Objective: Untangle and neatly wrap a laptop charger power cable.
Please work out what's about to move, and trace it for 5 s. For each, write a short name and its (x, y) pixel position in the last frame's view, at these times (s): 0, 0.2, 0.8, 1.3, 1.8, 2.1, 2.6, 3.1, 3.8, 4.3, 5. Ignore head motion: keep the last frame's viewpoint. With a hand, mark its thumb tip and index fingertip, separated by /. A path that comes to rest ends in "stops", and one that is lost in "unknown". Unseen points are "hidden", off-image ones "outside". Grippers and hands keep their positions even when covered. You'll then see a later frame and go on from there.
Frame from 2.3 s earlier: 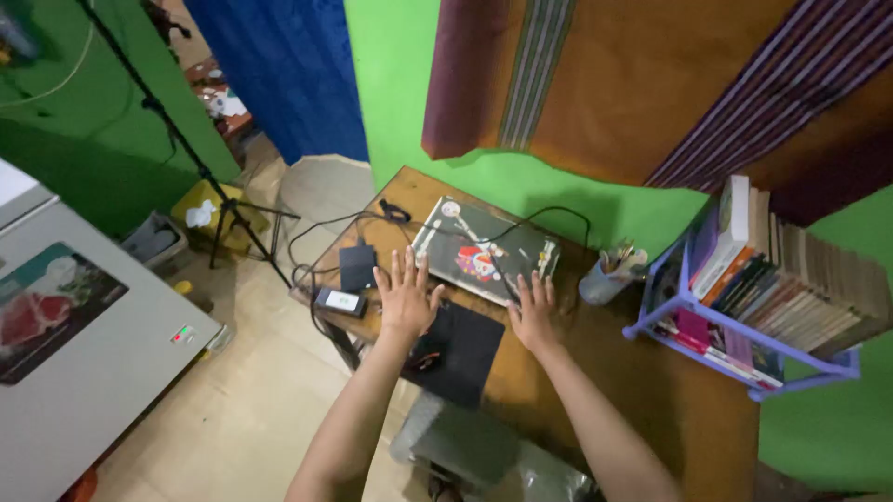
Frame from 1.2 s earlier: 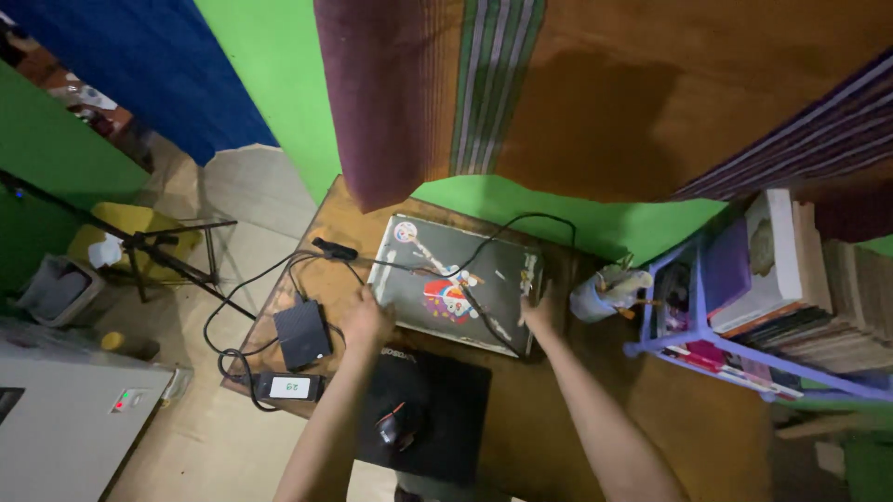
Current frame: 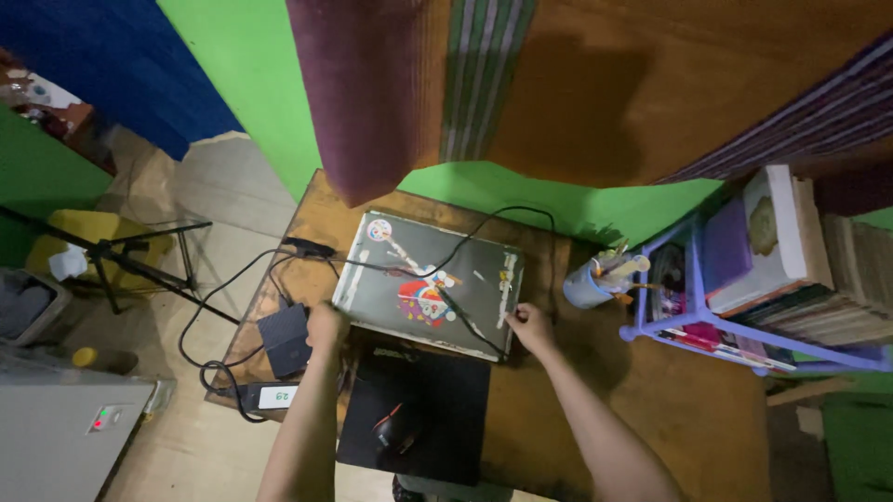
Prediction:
black laptop charger with cable: (271, 397) (271, 397) (271, 397) (271, 397) (271, 397) (271, 397) (271, 397) (271, 397) (271, 397) (271, 397) (294, 383)
closed laptop with stickers: (428, 284) (430, 281) (446, 278) stops
light blue pen holder with pens: (596, 282) (596, 282) (596, 282) (611, 276) (611, 295) (637, 330) (687, 372) (685, 374) (701, 363) stops
left hand: (338, 307)/(333, 303) (365, 312)/(330, 287) (443, 316)/(416, 276) (571, 310)/(560, 273) (600, 327)/(589, 293) (599, 357)/(588, 322) (635, 393)/(641, 360) (649, 399)/(653, 379) (572, 417)/(547, 397) (481, 396)/(452, 371) (444, 350)/(430, 324)
right hand: (504, 313)/(514, 308) (507, 295)/(520, 282) (578, 298)/(623, 277) (595, 288)/(626, 258) (599, 315)/(626, 284) (631, 354)/(639, 315) (675, 388)/(689, 352) (669, 387)/(698, 365) (593, 373)/(599, 387) (529, 331)/(533, 319) (464, 314)/(472, 293)

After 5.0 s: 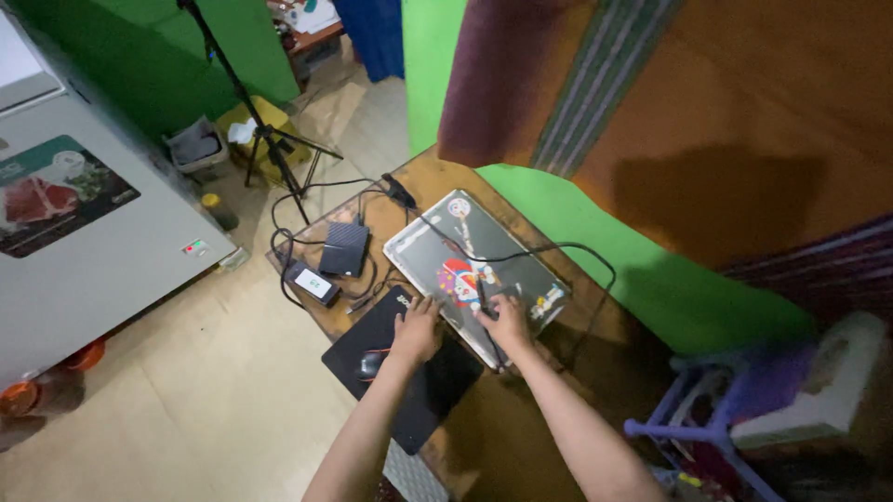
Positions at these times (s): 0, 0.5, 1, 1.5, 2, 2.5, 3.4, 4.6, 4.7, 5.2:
black laptop charger with cable: (313, 283) (315, 285) (329, 295) (332, 289) (334, 284) (329, 287) (324, 295) stops
left hand: (438, 327)/(440, 299) (445, 327)/(449, 302) (500, 334)/(508, 305) (558, 352)/(549, 304) (545, 344)/(551, 304) (547, 346)/(555, 305) (549, 349)/(558, 307) (288, 303)/(290, 279) (278, 304)/(273, 275) (298, 296)/(298, 270)
right hand: (474, 313)/(492, 300) (486, 299)/(496, 295) (581, 331)/(591, 328) (598, 341)/(602, 334) (590, 331)/(595, 325) (589, 330)/(591, 323) (590, 322)/(592, 320) (406, 269)/(410, 271) (395, 273)/(398, 273) (399, 286)/(405, 279)

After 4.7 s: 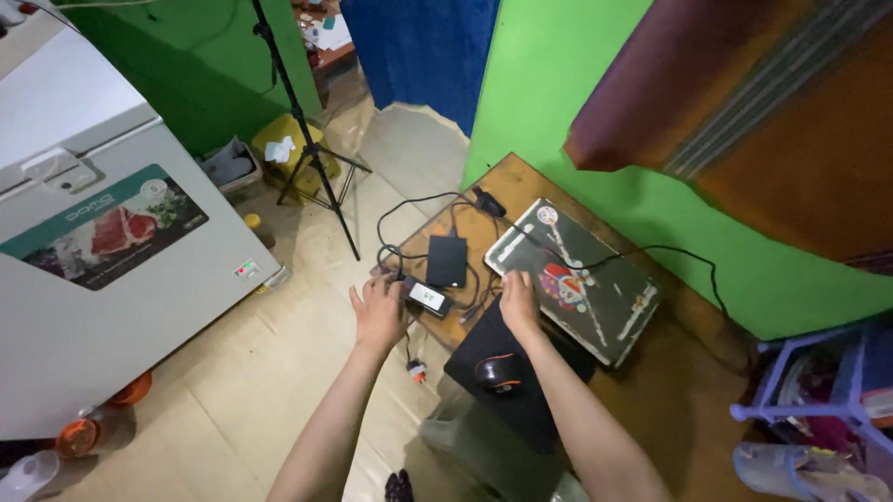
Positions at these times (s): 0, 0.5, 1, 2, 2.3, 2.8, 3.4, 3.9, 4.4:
black external hard drive with USB cable: (446, 261) (446, 261) (454, 265) (454, 270) (450, 256) (441, 254) (428, 238) (423, 224) (423, 187)
left hand: (408, 312)/(401, 285) (422, 303)/(422, 279) (449, 271)/(431, 240) (449, 251)/(443, 236) (439, 236)/(438, 227) (432, 240)/(431, 230) (419, 226)/(414, 216) (408, 215)/(403, 204) (406, 181)/(399, 170)
right hand: (506, 277)/(507, 278) (508, 290)/(513, 283) (499, 259)/(501, 247) (466, 260)/(468, 253) (475, 246)/(474, 235) (489, 268)/(490, 255) (490, 272)/(487, 254) (492, 261)/(487, 253) (476, 267)/(489, 222)

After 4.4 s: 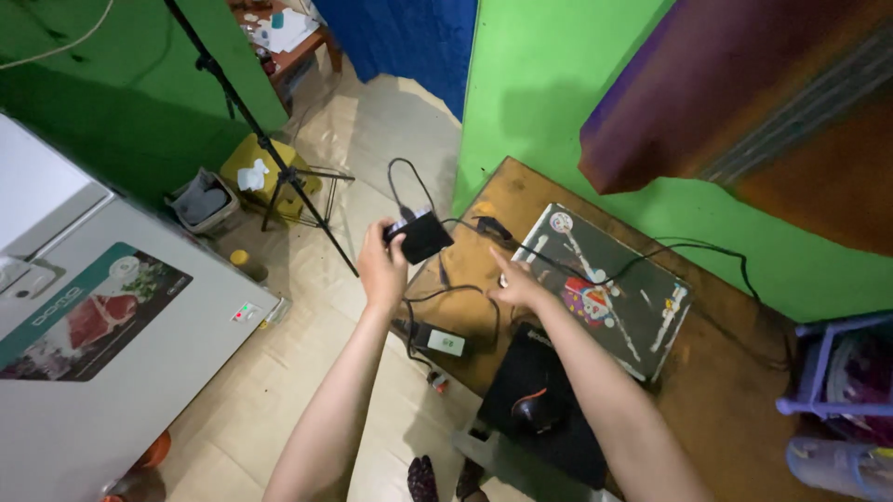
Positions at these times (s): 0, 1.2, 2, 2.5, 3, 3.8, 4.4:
black external hard drive with USB cable: (420, 237) (708, 330) (705, 413) (699, 422) (698, 431) (711, 440) (711, 440)
left hand: (399, 235)/(390, 224) (684, 305)/(684, 288) (708, 389)/(698, 373) (689, 388)/(684, 380) (684, 400)/(675, 390) (701, 405)/(682, 403) (528, 328)/(521, 339)
right hand: (486, 296)/(492, 245) (702, 335)/(688, 333) (745, 416)/(747, 409) (733, 427)/(739, 420) (729, 436)/(741, 439) (739, 403)/(743, 411) (603, 340)/(605, 342)

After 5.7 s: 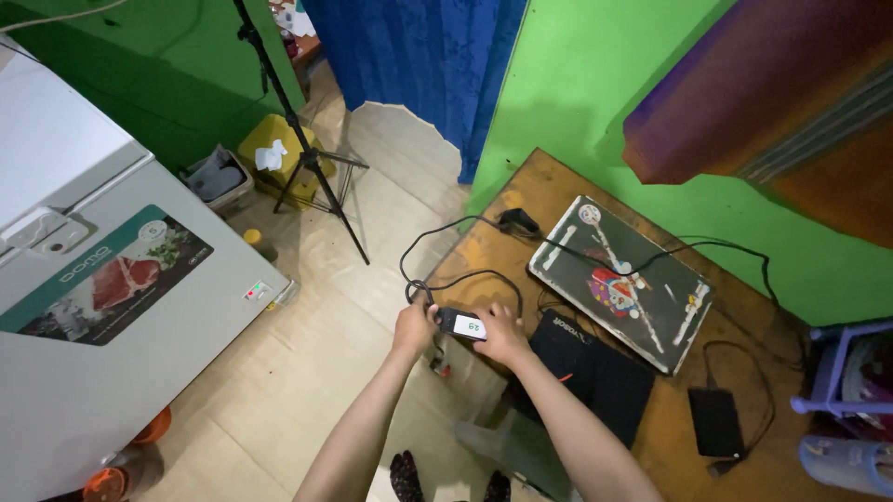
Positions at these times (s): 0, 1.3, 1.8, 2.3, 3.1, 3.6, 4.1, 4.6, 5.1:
black laptop charger with cable: (465, 326) (426, 340) (427, 309) (416, 297) (372, 288) (379, 263) (363, 356) (361, 299) (385, 273)
left hand: (434, 306)/(428, 296) (459, 288)/(453, 282) (425, 294)/(398, 289) (418, 294)/(415, 290) (363, 284)/(378, 295) (366, 281)/(363, 285) (342, 288)/(343, 278) (394, 316)/(369, 281) (384, 244)/(392, 245)
right hand: (477, 348)/(474, 314) (432, 332)/(425, 315) (449, 284)/(421, 308) (462, 279)/(435, 286) (458, 290)/(451, 282) (418, 328)/(412, 337) (406, 308)/(395, 320) (394, 290)/(384, 298) (397, 317)/(397, 317)

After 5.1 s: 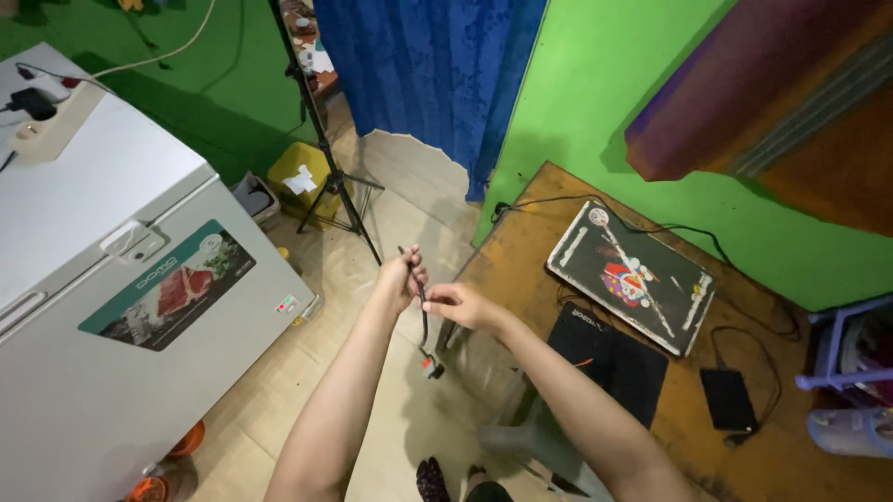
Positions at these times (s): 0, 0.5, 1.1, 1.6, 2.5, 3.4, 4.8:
black laptop charger with cable: (412, 272) (443, 216) (437, 175) (487, 156) (521, 147) (515, 153) (404, 166)
left hand: (409, 247)/(416, 248) (438, 196)/(449, 211) (438, 166)/(443, 177) (503, 157)/(506, 160) (537, 145)/(526, 153) (527, 147)/(517, 157) (397, 153)/(402, 162)
right hand: (424, 309)/(424, 310) (527, 241)/(524, 234) (573, 207)/(581, 181) (566, 185)/(567, 184) (615, 201)/(620, 186) (609, 228)/(618, 219) (518, 191)/(535, 178)

